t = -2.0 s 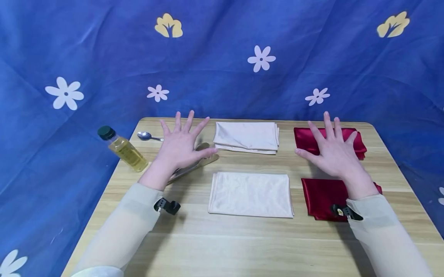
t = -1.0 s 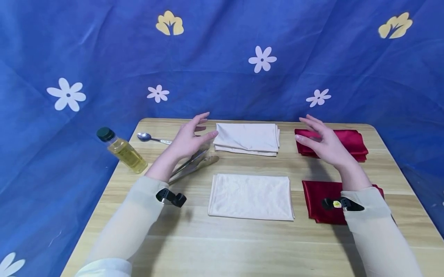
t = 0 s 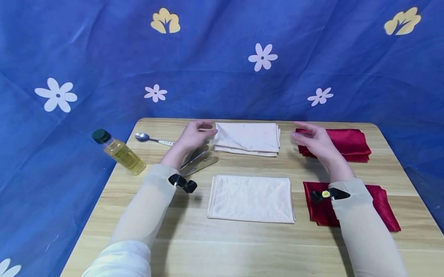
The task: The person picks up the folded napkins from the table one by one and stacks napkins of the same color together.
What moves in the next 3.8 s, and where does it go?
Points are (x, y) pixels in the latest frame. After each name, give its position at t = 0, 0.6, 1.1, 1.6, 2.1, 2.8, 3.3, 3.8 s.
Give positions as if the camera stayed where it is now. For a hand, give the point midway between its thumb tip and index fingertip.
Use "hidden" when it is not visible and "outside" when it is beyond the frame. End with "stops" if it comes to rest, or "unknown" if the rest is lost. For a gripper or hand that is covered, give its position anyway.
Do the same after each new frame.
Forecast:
left hand: (204, 127) (204, 129) (204, 132) (206, 135) (206, 138) (207, 134) stops
right hand: (282, 128) (276, 132) (273, 136) (268, 137) (268, 140) (262, 137) (263, 137) (266, 136)

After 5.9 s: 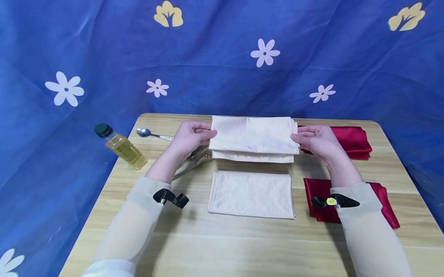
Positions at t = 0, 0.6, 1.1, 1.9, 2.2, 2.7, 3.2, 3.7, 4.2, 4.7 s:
folded white napkin: (253, 137) (255, 149) (254, 158) (254, 173) (254, 179) (252, 184) (253, 188) stops
left hand: (204, 131) (203, 143) (203, 153) (201, 168) (202, 173) (202, 180) stops
right hand: (282, 133) (284, 143) (286, 154) (284, 167) (283, 174) (282, 180) (281, 185) (279, 186) (280, 188) (282, 190)

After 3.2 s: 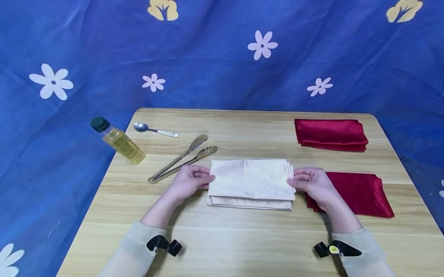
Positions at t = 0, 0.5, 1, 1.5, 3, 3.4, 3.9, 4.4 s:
folded white napkin: (251, 181) (251, 182) (251, 183) (251, 184) (262, 183) stops
left hand: (201, 178) (201, 177) (202, 176) (203, 177) (208, 162) (223, 150) (245, 138) (265, 133)
right hand: (278, 178) (277, 180) (278, 181) (280, 184) (295, 172) (314, 160) (336, 146) (350, 135)

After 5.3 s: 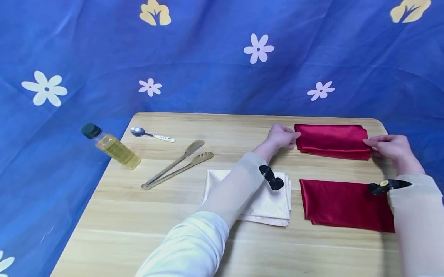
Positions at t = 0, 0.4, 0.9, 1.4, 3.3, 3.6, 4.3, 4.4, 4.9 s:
folded red satin napkin: (332, 141) (332, 141) (333, 141) (332, 139) (346, 146) (350, 155) (351, 171) (353, 175) (353, 187)
left hand: (286, 134) (291, 133) (293, 135) (290, 132) (296, 140) (297, 147) (297, 165) (297, 169) (298, 183)

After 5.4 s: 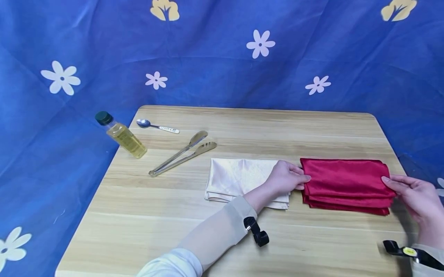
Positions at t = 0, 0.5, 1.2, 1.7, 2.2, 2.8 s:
left hand: (298, 178) (296, 182) (295, 184) (295, 184) (295, 183) (283, 153)
right hand: (373, 178) (369, 182) (372, 183) (374, 183) (374, 184) (371, 160)

